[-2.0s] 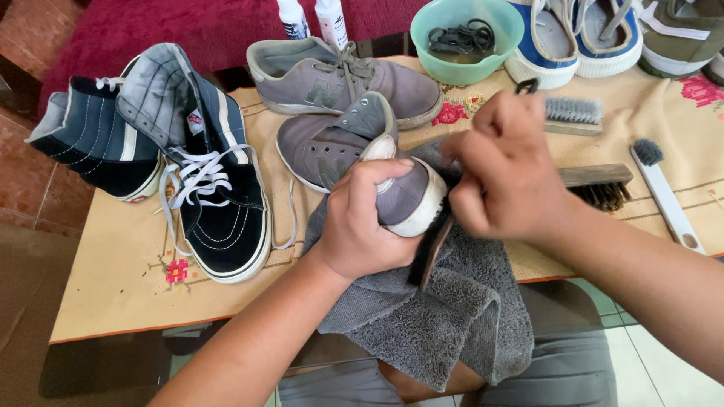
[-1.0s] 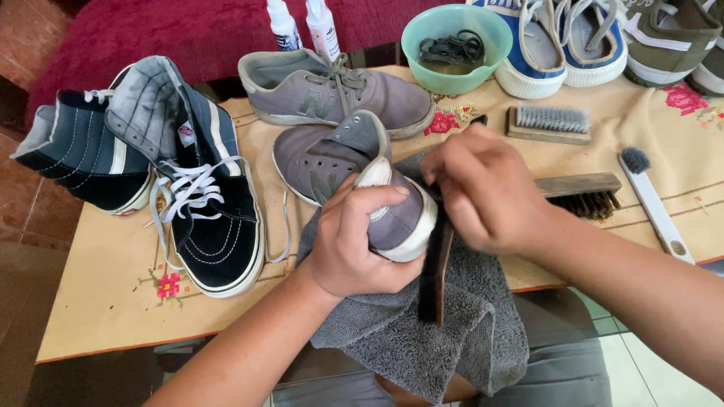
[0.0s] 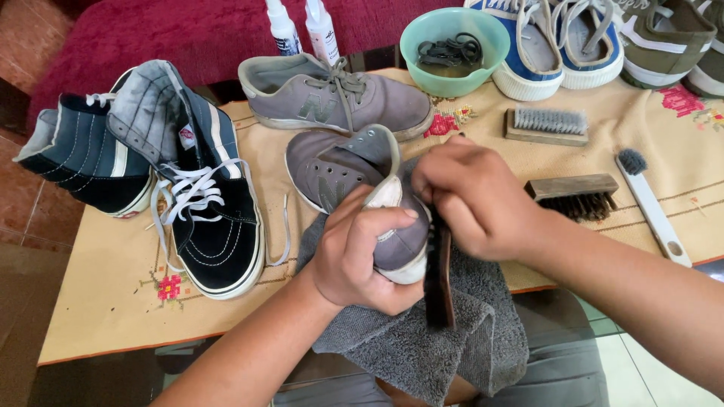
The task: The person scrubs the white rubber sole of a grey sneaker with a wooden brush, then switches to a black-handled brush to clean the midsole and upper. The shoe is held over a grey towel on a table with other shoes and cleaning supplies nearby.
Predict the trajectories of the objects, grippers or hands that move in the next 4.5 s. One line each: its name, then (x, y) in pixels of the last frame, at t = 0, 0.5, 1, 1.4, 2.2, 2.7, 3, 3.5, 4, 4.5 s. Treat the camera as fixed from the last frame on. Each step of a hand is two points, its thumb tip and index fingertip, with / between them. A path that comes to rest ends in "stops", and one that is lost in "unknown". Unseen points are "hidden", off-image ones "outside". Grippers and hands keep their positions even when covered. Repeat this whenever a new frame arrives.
long-handled brush with black bristles: (439, 243) (451, 217) (456, 192) (457, 194) (454, 209) (433, 249) (457, 211) (445, 237) (453, 225) (458, 199)
left hand: (428, 261)/(407, 217) (421, 258)/(407, 213) (419, 257)/(409, 211) (420, 257)/(408, 211) (412, 255)/(393, 204) (418, 256)/(384, 204) (409, 253)/(384, 201) (414, 257)/(390, 205) (414, 257)/(395, 207) (416, 254)/(396, 204)
right hand: (439, 193)/(433, 202) (457, 173)/(443, 178) (466, 155)/(460, 158) (465, 159)/(457, 162) (465, 168)/(452, 171) (441, 199)/(429, 206) (463, 168)/(455, 177) (450, 185)/(439, 197) (461, 179)/(451, 187) (468, 165)/(461, 169)

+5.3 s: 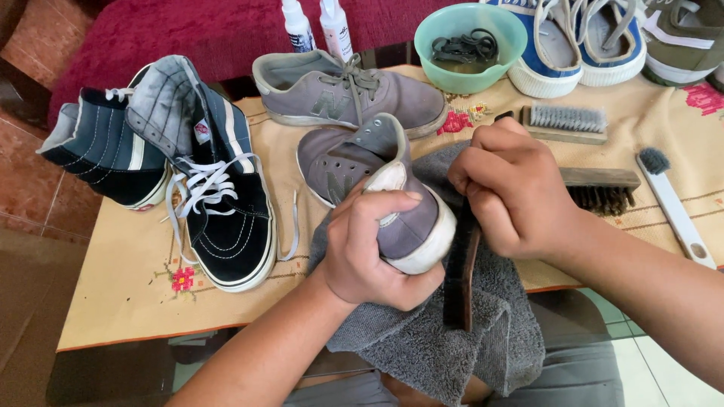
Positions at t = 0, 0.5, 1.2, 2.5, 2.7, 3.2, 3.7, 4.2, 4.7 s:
grey unlaced sneaker: (374, 187) (382, 193) (388, 205) stops
long-handled brush with black bristles: (467, 235) (472, 239) (468, 245) (480, 242) (478, 226) (470, 201) (475, 224) (476, 262) (475, 229)
left hand: (433, 251)/(410, 198) (448, 266)/(421, 217) (458, 286)/(439, 237) (446, 291)/(423, 233) (451, 305)/(432, 243) (450, 304)/(431, 241) (448, 303)/(427, 239) (447, 307)/(430, 238) (448, 291)/(426, 234)
right hand: (474, 180)/(464, 190) (451, 192)/(464, 210) (463, 193)/(465, 204) (460, 194)/(456, 207) (465, 177)/(460, 194) (465, 159)/(466, 179) (462, 179)/(461, 196) (461, 210)/(455, 220) (469, 185)/(467, 198)

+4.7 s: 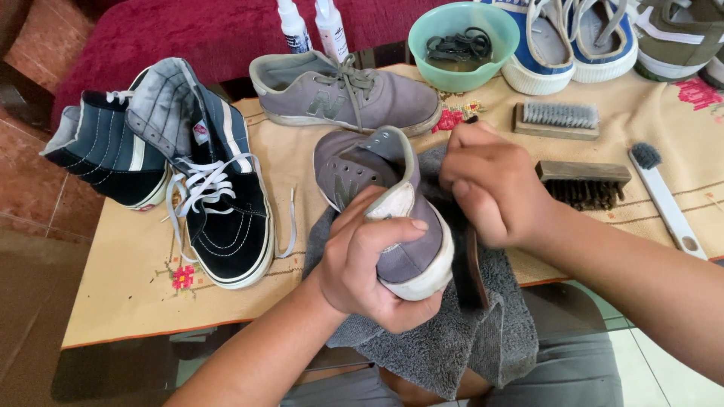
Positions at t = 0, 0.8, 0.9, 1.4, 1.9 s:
grey unlaced sneaker: (382, 203) (383, 202) (384, 201) (383, 198) (380, 177)
long-handled brush with black bristles: (465, 224) (469, 231) (464, 206) (462, 203) (498, 177)
left hand: (438, 283)/(415, 229) (437, 288)/(413, 227) (437, 287)/(414, 225) (433, 283)/(404, 221) (452, 245)/(412, 175)
right hand: (458, 180)/(457, 193) (455, 190)/(450, 203) (457, 165)/(456, 184) (453, 161)/(455, 182) (510, 118)/(503, 142)

